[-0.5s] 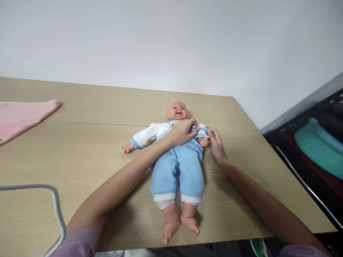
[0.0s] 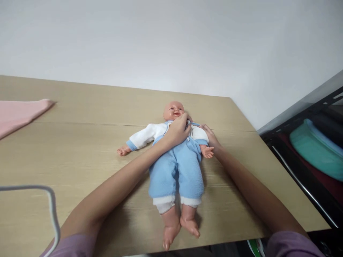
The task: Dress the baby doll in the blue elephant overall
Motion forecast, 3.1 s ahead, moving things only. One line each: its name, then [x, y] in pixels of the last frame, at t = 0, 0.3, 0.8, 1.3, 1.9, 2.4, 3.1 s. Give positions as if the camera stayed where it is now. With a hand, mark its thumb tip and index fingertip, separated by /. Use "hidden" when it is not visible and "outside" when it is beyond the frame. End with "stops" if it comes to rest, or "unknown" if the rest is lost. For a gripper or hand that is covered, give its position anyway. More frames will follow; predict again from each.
left hand: [189, 124]/[190, 124] [185, 124]/[188, 122] [184, 126]/[188, 124] [197, 131]/[197, 130] [198, 140]/[198, 135] [203, 138]/[204, 129] [192, 121]/[189, 112]

